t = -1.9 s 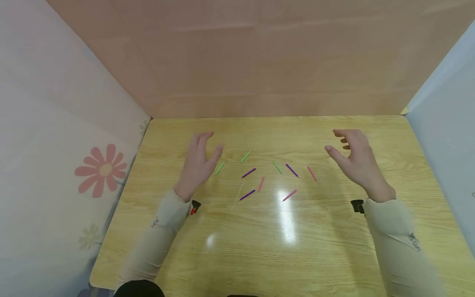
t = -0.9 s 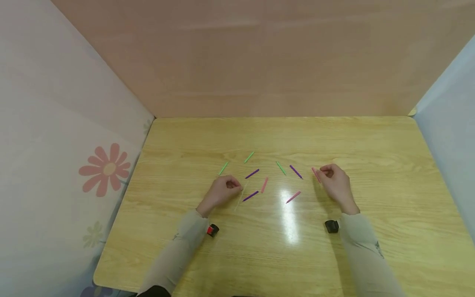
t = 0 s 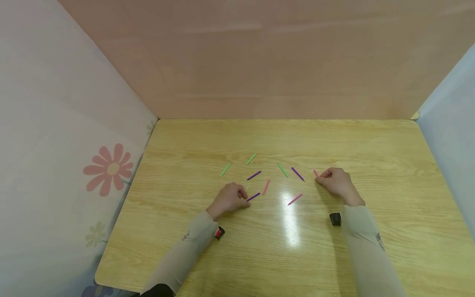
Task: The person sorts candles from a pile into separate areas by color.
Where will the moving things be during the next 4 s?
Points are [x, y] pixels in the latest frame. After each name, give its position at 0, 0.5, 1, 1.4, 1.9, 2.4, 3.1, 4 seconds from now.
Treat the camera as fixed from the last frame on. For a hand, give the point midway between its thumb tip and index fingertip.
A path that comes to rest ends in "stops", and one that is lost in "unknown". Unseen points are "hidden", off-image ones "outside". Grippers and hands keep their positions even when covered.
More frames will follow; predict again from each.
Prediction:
purple candle: [253, 197] [253, 197] [254, 198] [254, 197] [253, 197] [251, 196] [252, 184] [245, 153]
left hand: [251, 205] [252, 206] [251, 206] [251, 206] [251, 207] [249, 206] [249, 194] [241, 162]

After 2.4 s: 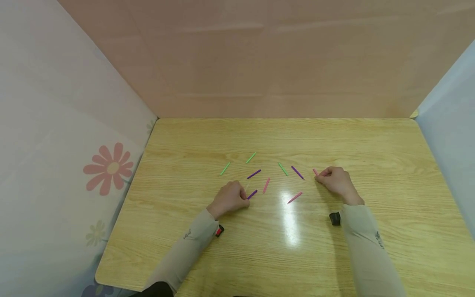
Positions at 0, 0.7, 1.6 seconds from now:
purple candle: [252, 195] [252, 183] [245, 152]
left hand: [249, 205] [249, 192] [241, 161]

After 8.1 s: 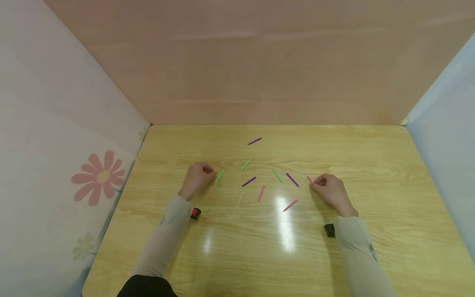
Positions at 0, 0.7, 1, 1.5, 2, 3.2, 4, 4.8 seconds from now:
purple candle: [292, 180] [292, 180] [292, 180] [292, 179] [293, 179] [292, 178] [292, 177] [287, 168]
left hand: [217, 174] [219, 182] stops
right hand: [319, 186] [312, 179] [305, 180] [302, 184] [302, 186] [301, 185] [302, 185] [297, 174]

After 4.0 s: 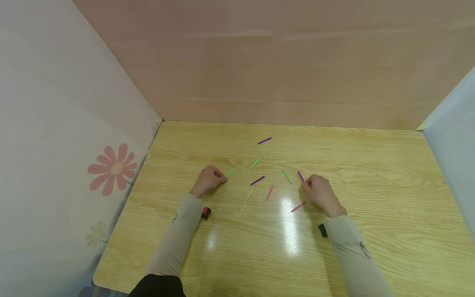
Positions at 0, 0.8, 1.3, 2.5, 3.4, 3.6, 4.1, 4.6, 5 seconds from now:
purple candle: [301, 178] [296, 168] [296, 157] [287, 148] stops
right hand: [311, 186] [306, 175] [306, 163] [297, 156] [298, 150] stops

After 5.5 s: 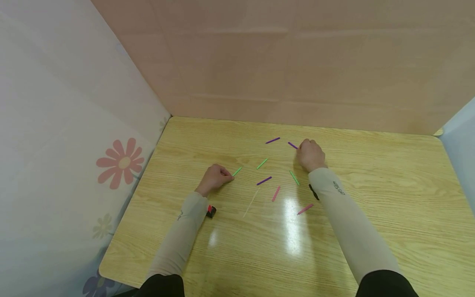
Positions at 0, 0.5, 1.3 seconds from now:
right hand: [306, 149] [301, 143] [286, 148]

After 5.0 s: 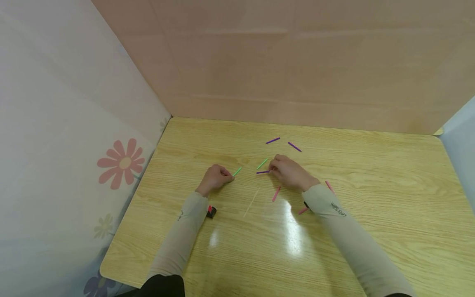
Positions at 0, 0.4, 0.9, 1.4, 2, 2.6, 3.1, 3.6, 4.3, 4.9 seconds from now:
purple candle: [263, 172] [266, 165] [271, 156] [279, 149] [282, 148] stops
right hand: [275, 173] [277, 166] [283, 158] [291, 153] [294, 150] stops

